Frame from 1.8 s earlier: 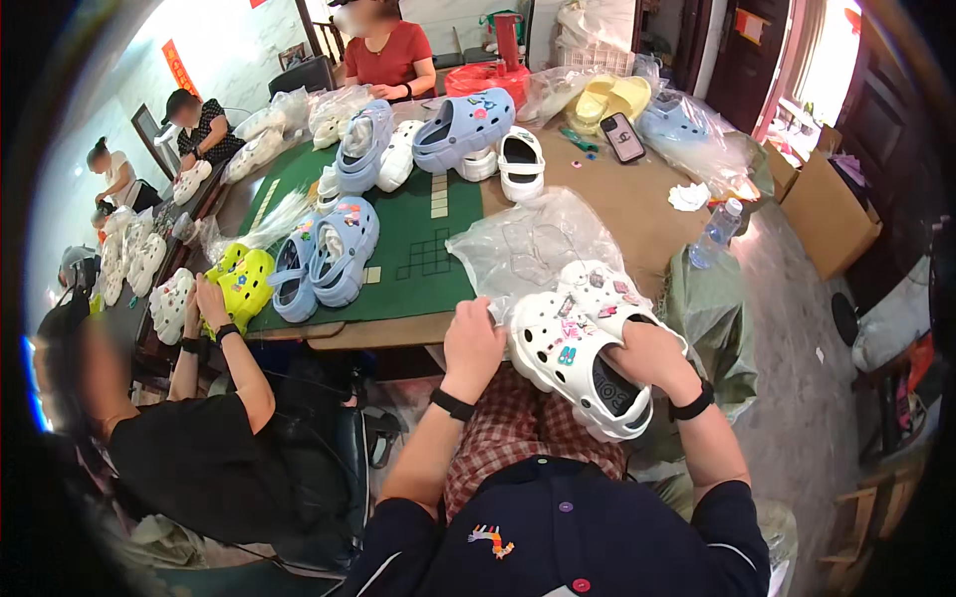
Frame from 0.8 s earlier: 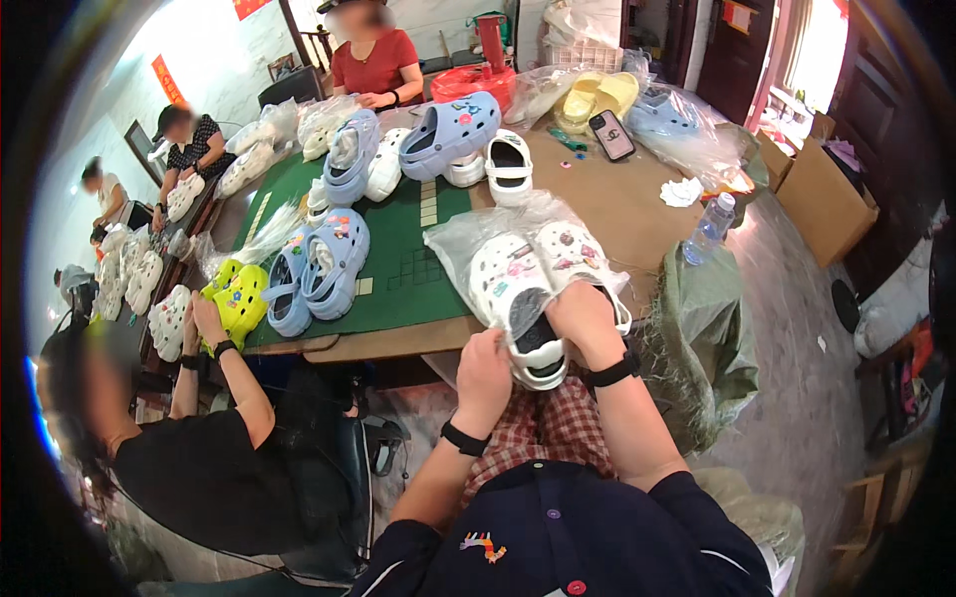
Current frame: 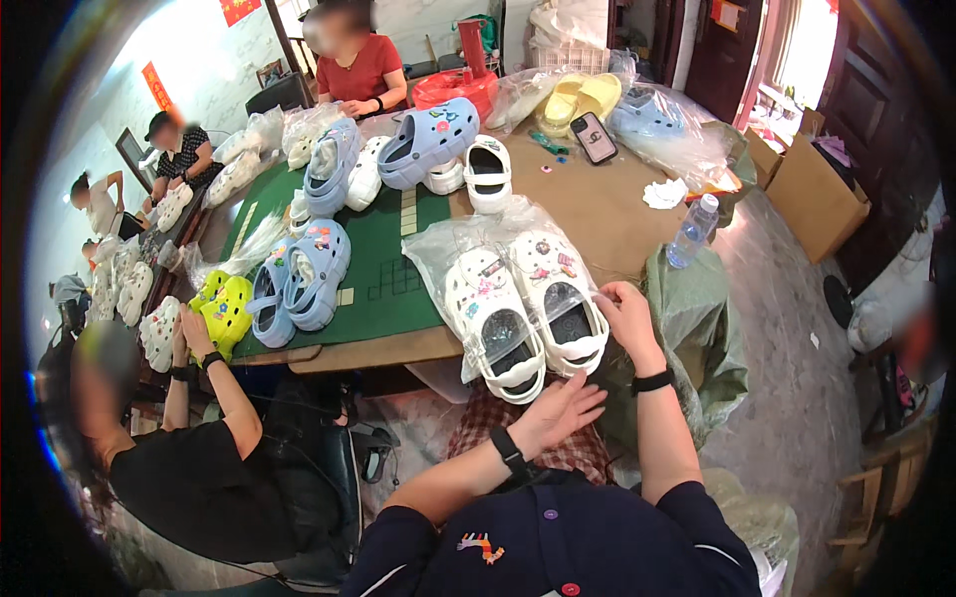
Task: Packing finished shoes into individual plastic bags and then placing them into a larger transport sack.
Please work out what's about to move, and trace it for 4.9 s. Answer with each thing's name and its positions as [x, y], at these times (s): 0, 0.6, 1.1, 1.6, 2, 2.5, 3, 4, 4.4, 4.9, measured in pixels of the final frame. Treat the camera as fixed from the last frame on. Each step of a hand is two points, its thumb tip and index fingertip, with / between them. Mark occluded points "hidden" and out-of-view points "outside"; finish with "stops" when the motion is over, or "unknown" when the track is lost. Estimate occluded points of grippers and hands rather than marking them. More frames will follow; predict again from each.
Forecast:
pair of white clogs with charms: [526, 307] [527, 307] [528, 309] [528, 300] [524, 288] [526, 283] [521, 273] [532, 270] [533, 278] [533, 278]
clear plastic bag with barcode: [511, 281] [526, 289] [526, 293] [523, 293] [523, 298] [525, 299] [525, 301] [538, 301] stops
left hand: [583, 373]/[594, 381] [578, 358]/[588, 355] [478, 398]/[454, 371] [474, 393]/[468, 394] [466, 402]/[458, 401] [570, 400]/[580, 388] [576, 357]/[579, 336] [522, 387]/[540, 365] [532, 410]/[547, 388] [576, 387]/[582, 364]
right hand: [602, 300]/[605, 294] [614, 349]/[618, 352] [573, 398]/[578, 387] [532, 363]/[502, 366] [512, 364]/[499, 364] [593, 354]/[579, 359] [585, 387]/[574, 402] [525, 336]/[518, 297] [571, 417]/[573, 408] [621, 377]/[630, 369]

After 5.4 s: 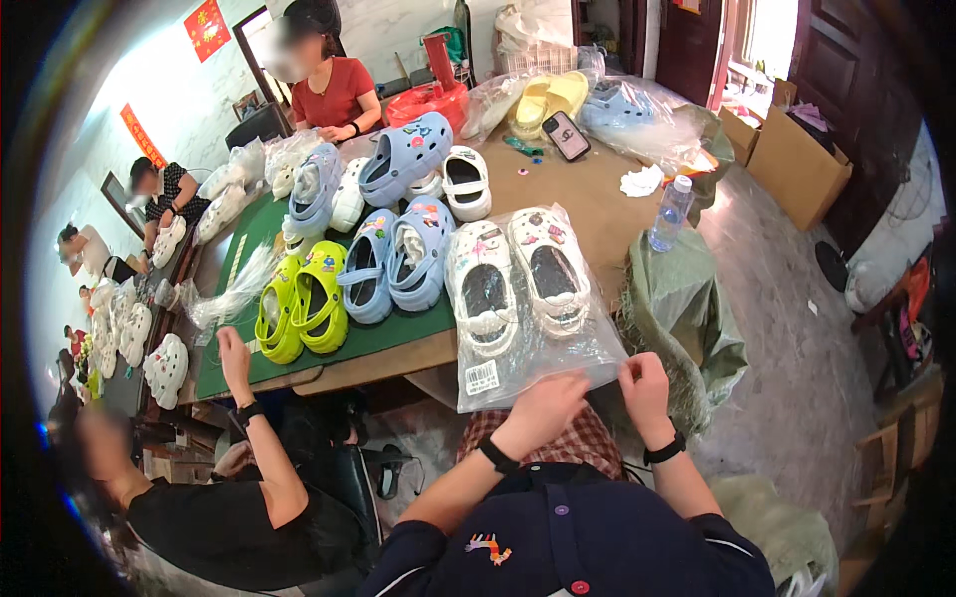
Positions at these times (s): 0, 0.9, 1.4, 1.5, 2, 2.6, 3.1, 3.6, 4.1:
pair of white clogs with charms: [518, 278] [518, 278] [519, 281] [519, 282] [532, 289] [537, 298] [542, 301] [543, 313] [544, 298]
clear plastic bag with barcode: [529, 304] [529, 305] [526, 302] [525, 302] [532, 305] [536, 315] [541, 319] [543, 332] [542, 313]
left hand: [579, 409]/[587, 381] [502, 383]/[515, 359] [515, 399]/[519, 373] [512, 402]/[503, 368] [513, 354]/[478, 319] [503, 375]/[471, 355] [526, 379]/[497, 362] [528, 402]/[517, 379] [529, 369]/[539, 356]
right hand: [623, 367]/[631, 365] [623, 370]/[629, 355] [591, 320]/[610, 288] [581, 314]/[605, 276] [580, 320]/[592, 303] [573, 322]/[600, 270] [593, 318]/[623, 300] [598, 357]/[603, 336] [585, 351]/[622, 333]

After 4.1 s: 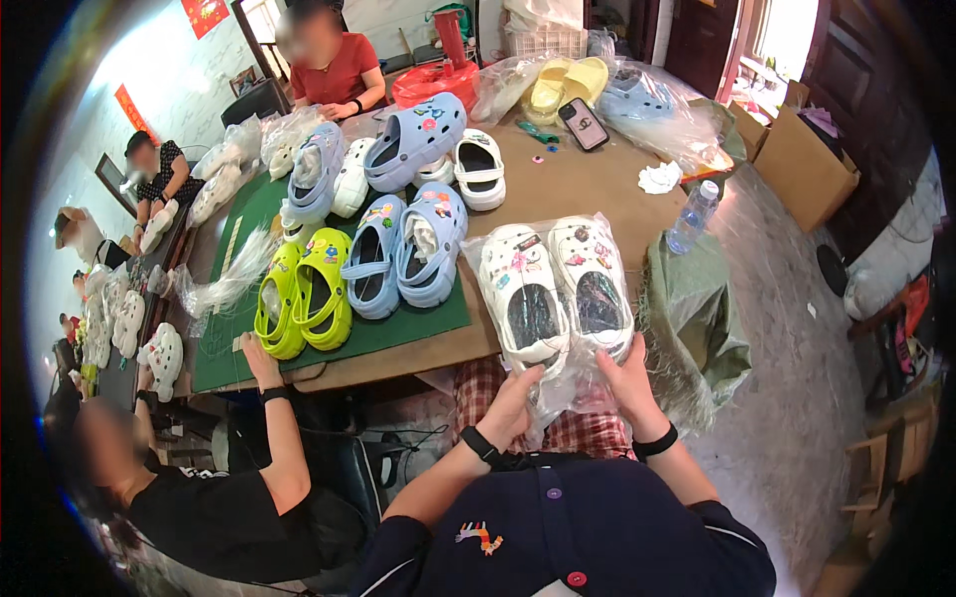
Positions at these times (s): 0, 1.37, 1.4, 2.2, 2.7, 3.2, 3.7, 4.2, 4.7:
pair of white clogs with charms: [557, 294] [551, 291] [552, 292] [550, 294] [561, 311] [609, 299] [738, 370] [666, 367] [663, 369]
clear plastic bag with barcode: [556, 310] [551, 299] [551, 299] [550, 303] [560, 325] [607, 303] [735, 376] [666, 367] [663, 369]
green woven sack: [695, 322] [695, 322] [695, 322] [695, 322] [695, 322] [695, 322] [668, 317] [691, 333] [680, 334]
left hand: [541, 369]/[550, 354] [569, 380]/[542, 347] [572, 381]/[546, 344] [564, 398]/[540, 360] [503, 351]/[535, 350] [569, 397]/[573, 350] [646, 368]/[618, 348] [624, 377]/[637, 362] [611, 371]/[616, 365]
right hand: [598, 352]/[634, 333] [592, 341]/[571, 336] [592, 340]/[567, 337] [583, 329]/[570, 323] [604, 373]/[587, 359] [652, 397]/[643, 372] [742, 437]/[743, 421] [680, 363]/[676, 370] [679, 366]/[677, 372]

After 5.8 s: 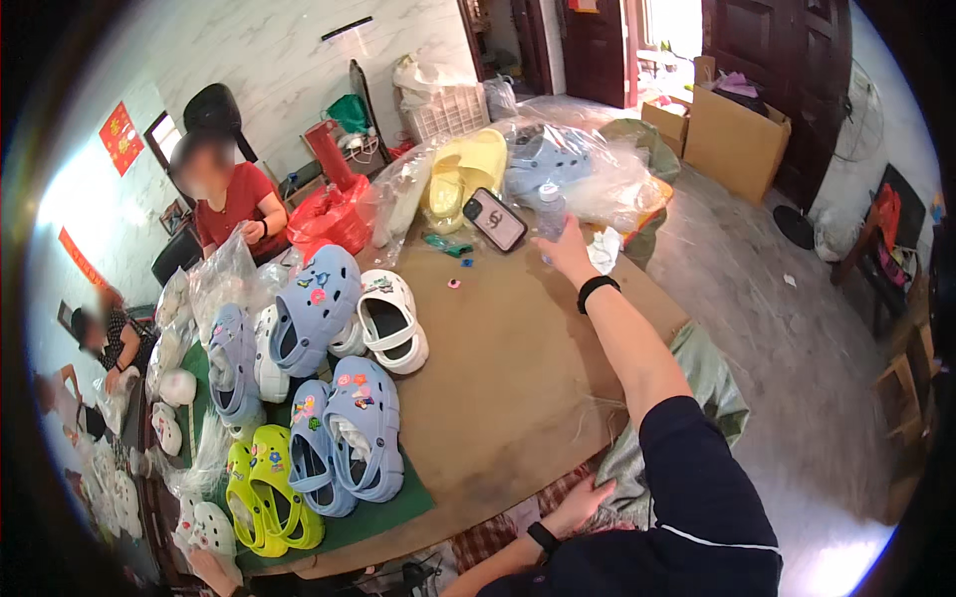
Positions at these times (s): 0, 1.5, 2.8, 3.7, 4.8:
green woven sack: [690, 410] [665, 428] [682, 457] [648, 464] [668, 451]
clear water bottle: [550, 218] [540, 235] stops
left hand: [615, 480]/[622, 471] [613, 465]/[609, 449] [630, 463]/[628, 454] [581, 479]/[574, 465] [431, 512]/[412, 494]
right hand: [534, 239]/[563, 211] [734, 433]/[720, 430] [756, 469]/[787, 454] [638, 431]/[645, 409] [532, 413]/[526, 408]

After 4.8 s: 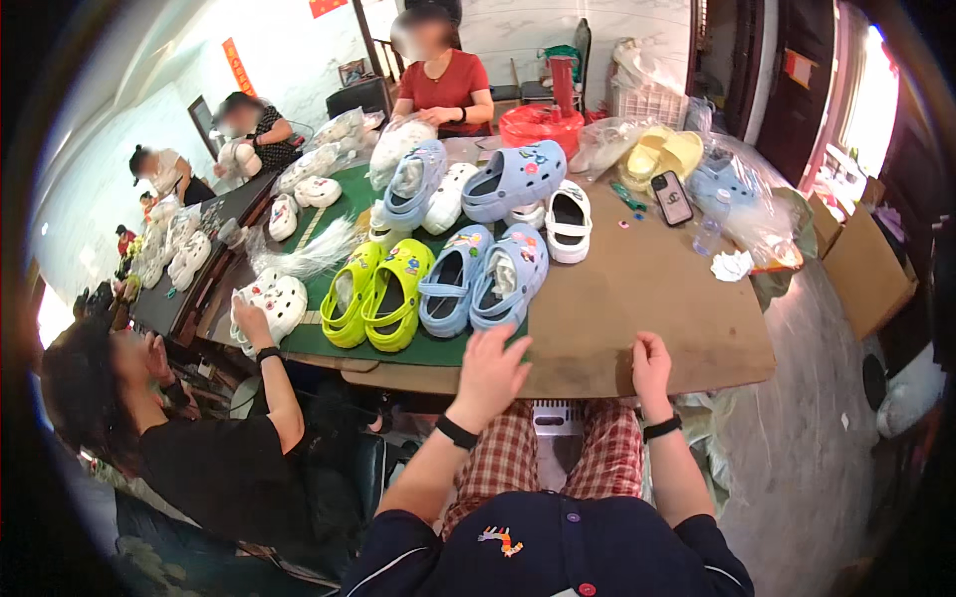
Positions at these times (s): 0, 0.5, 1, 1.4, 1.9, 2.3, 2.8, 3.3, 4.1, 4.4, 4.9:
pair of light blue clogs with charms: [482, 281] [482, 273] [543, 325] [569, 344] [563, 341] [565, 346] [564, 348] [662, 341] [654, 366] stops
translucent plastic bag with handle: [503, 275] [503, 275] [575, 324] [606, 346] [592, 350] [675, 317] [648, 294] [737, 296] [558, 334] [541, 346] [520, 405]
left hand: [525, 368]/[527, 341] [462, 336]/[464, 297] [543, 393]/[533, 362] [582, 420]/[583, 388] [579, 392]/[587, 376] [583, 426]/[593, 380] [506, 343]/[496, 327] [635, 344]/[612, 309] [537, 362]/[518, 318] [512, 368]/[494, 338] [487, 396]/[484, 365]
right hand: [639, 344]/[637, 338] [610, 346]/[609, 339] [626, 338]/[625, 330] [618, 351]/[626, 337] [598, 371]/[607, 368] [704, 363]/[703, 344] [660, 326]/[654, 310] [743, 330]/[737, 316] [577, 378]/[581, 375] [586, 356]/[601, 331] [554, 403]/[543, 354]

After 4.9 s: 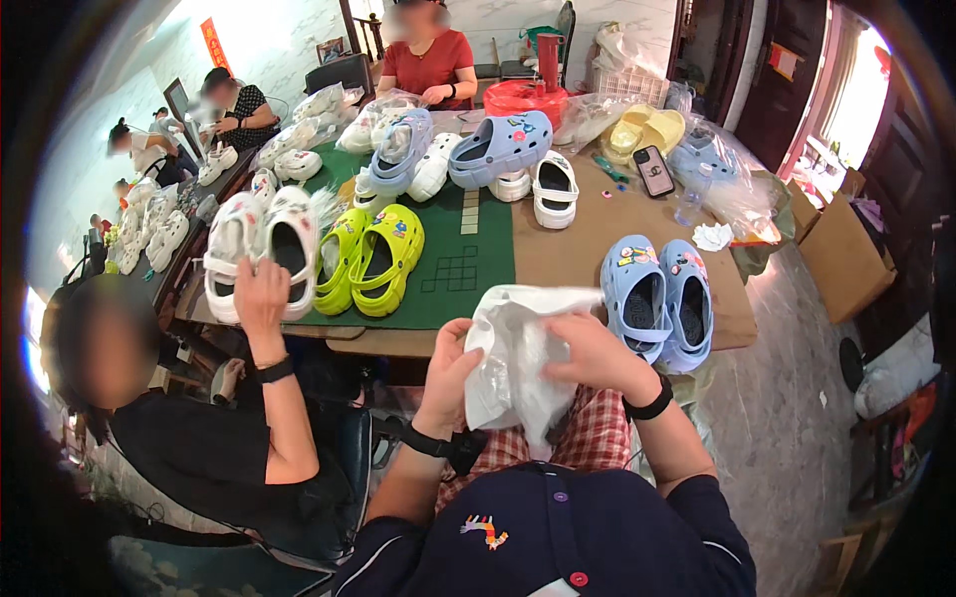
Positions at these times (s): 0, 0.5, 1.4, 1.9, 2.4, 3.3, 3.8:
pair of light blue clogs with charms: [657, 301] [657, 301] [657, 301] [657, 301] [687, 287] [759, 368] [651, 407]
translucent plastic bag with handle: [523, 358] [562, 295] [556, 269] [600, 288] [593, 291] [617, 277] [618, 271]
left hand: [482, 355]/[478, 325] [474, 353]/[488, 342] [535, 389]/[547, 382] [557, 372]/[566, 340] [538, 371]/[548, 346] [590, 335]/[594, 326] [586, 312]/[588, 306]
right hand: [550, 362]/[538, 312] [712, 190]/[710, 182] [674, 214]/[670, 197] [675, 219]/[689, 198] [655, 286]/[672, 290] [734, 407]/[732, 386] [664, 396]/[652, 374]

